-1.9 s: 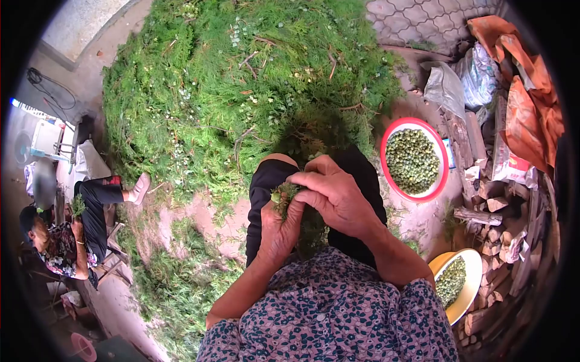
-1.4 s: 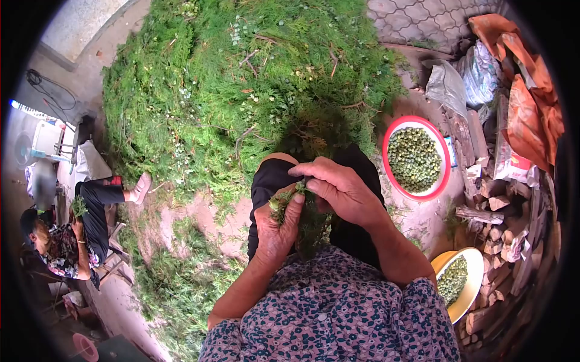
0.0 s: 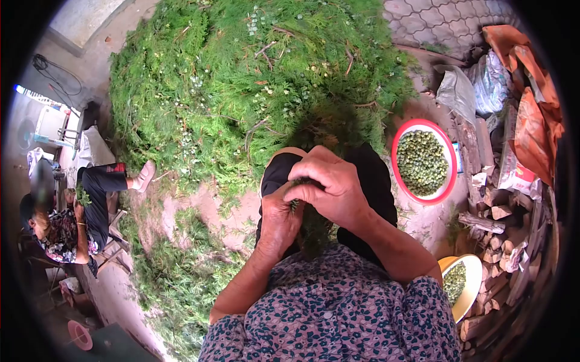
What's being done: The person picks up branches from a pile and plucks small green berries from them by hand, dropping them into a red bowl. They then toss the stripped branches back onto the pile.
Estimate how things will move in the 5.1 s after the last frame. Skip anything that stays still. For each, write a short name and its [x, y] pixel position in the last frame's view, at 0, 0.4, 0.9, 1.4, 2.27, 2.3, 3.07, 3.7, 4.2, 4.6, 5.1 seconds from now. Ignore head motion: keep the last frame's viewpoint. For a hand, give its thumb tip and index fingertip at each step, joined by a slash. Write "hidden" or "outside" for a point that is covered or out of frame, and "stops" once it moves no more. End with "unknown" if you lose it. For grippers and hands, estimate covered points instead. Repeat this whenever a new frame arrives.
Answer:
green cypress branch with berries: [308, 214] [297, 201] [277, 208] [276, 211] [274, 208] [274, 208] [277, 208] [278, 206] [280, 204] stops
left hand: [304, 197]/[305, 189] [270, 185]/[275, 181] [250, 196]/[251, 189] [268, 204]/[265, 193] [268, 198]/[267, 195] [268, 198]/[266, 196] [265, 193]/[263, 186] [265, 195]/[265, 188] [267, 192]/[265, 187] [273, 195]/[268, 188] [275, 196]/[272, 190]
right hand: [288, 198]/[292, 181] [330, 133]/[324, 133] [284, 196]/[281, 191] [278, 196]/[276, 187] [272, 189]/[271, 175] [272, 189]/[272, 175] [277, 193]/[275, 180] [289, 178]/[283, 174] [283, 185]/[285, 166] [292, 171]/[289, 167] [285, 178]/[285, 172]

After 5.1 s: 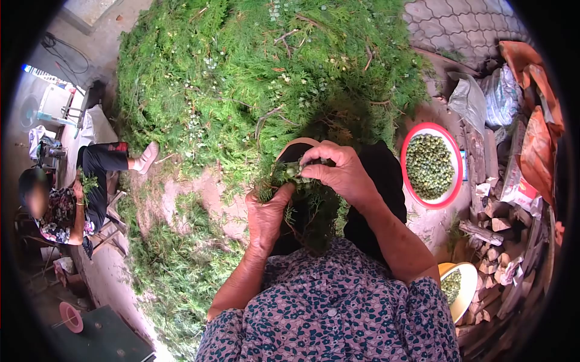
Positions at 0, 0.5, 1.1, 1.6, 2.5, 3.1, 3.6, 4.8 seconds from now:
green cypress branch with berries: [299, 195] [300, 193] [300, 195] [300, 196] [300, 193] [302, 195] [301, 196] [318, 192]
left hand: [291, 186]/[288, 180] [296, 187]/[292, 177] [292, 184]/[289, 177] [295, 186]/[293, 176] [287, 182]/[283, 180] [295, 184]/[293, 175] [296, 185]/[294, 176] [304, 183]/[303, 176]
right hand: [305, 168]/[304, 162] [320, 159]/[315, 158] [305, 185]/[304, 163] [301, 184]/[306, 163] [329, 163]/[324, 159] [318, 168]/[313, 172] [320, 174]/[313, 177] [377, 137]/[373, 137]

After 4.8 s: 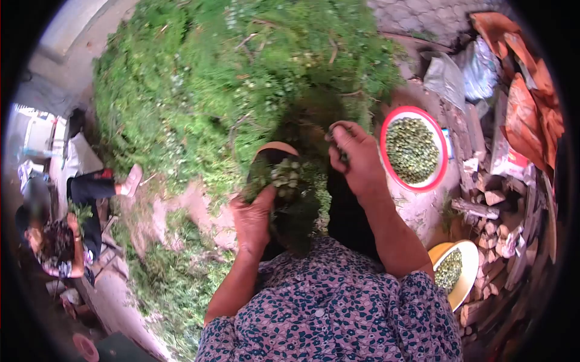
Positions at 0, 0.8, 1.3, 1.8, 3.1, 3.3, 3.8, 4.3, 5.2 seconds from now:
left hand: [272, 189]/[270, 182] [270, 181]/[266, 180] [272, 181]/[267, 182] [275, 183]/[272, 176] [280, 190]/[280, 184] [281, 189]/[279, 180] [285, 192]/[281, 179] [283, 200]/[280, 187] [287, 195]/[284, 186]
right hand: [340, 132]/[336, 133] [449, 148]/[459, 141] [438, 125]/[441, 117] [289, 178]/[287, 161] [299, 158]/[296, 159] [299, 174]/[298, 171] [306, 157]/[311, 150] [294, 178]/[284, 174] [296, 200]/[289, 186]

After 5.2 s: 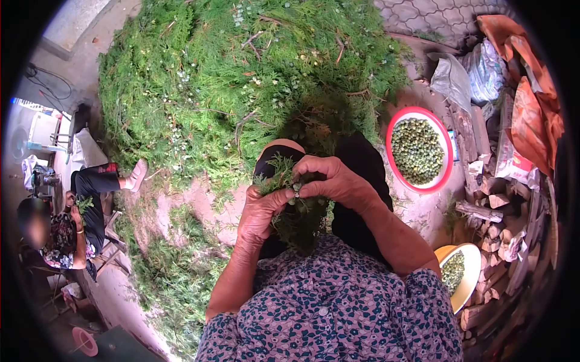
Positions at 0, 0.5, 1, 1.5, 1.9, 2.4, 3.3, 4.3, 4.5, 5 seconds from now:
green cypress branch with berries: [297, 202] [296, 200] [297, 199] [301, 198] [299, 195] [301, 194] [307, 190] [291, 195] stops
left hand: [292, 191]/[289, 183] [285, 189]/[284, 174] [289, 183]/[286, 178] [294, 186]/[296, 177] [289, 181]/[289, 173] [289, 180]/[288, 172] [288, 164]/[281, 159] [278, 168]/[277, 168] stops
right hand: [302, 196]/[295, 182] [316, 162]/[310, 157] [307, 177]/[299, 179] [312, 184]/[306, 181] [327, 157]/[321, 153] [311, 159]/[307, 160] [446, 144]/[455, 144] [290, 164]/[292, 151] [291, 154]/[291, 153] [299, 164]/[290, 165]

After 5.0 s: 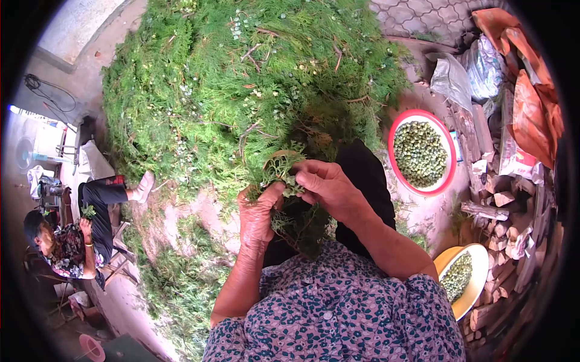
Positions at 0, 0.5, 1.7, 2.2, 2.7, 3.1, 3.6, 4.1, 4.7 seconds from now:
green cypress branch with berries: [292, 201] [293, 201] [289, 209] [294, 209] [284, 220] [282, 225] [281, 207] [277, 165] [315, 103]
left hand: [280, 183]/[277, 182] [284, 180]/[279, 178] [273, 179]/[271, 185] [281, 179]/[280, 183] [243, 182]/[250, 189] [226, 188]/[241, 192] [214, 174]/[224, 166] [191, 166]/[198, 165] [280, 130]/[264, 122]
right hand: [299, 175]/[290, 176] [298, 179]/[293, 169] [289, 181]/[283, 174] [295, 181]/[286, 175] [422, 133]/[417, 132] [456, 149]/[462, 149] [343, 188]/[339, 183] [319, 168]/[294, 170] [326, 133]/[318, 114]

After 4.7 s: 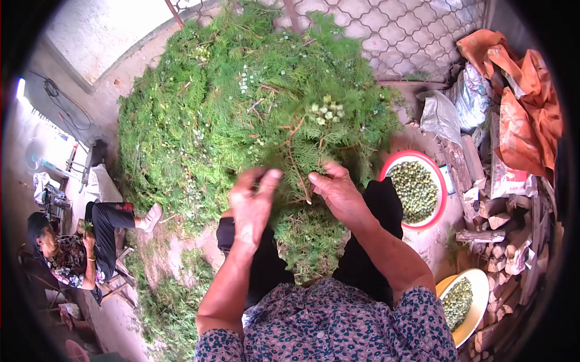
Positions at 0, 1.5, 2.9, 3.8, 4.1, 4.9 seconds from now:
green cypress branch with berries: [301, 154] [295, 124] [292, 143] [289, 139] [288, 137] [290, 130]
left hand: [273, 175]/[262, 169] [295, 132]/[297, 133] [283, 135]/[281, 134] [290, 137]/[280, 133] [290, 137]/[279, 134] [295, 137]/[293, 134]
right hand: [309, 177]/[304, 162] [315, 135]/[320, 118] [303, 150]/[303, 137] [312, 138]/[309, 134] [310, 142]/[308, 131] [412, 140]/[416, 131]

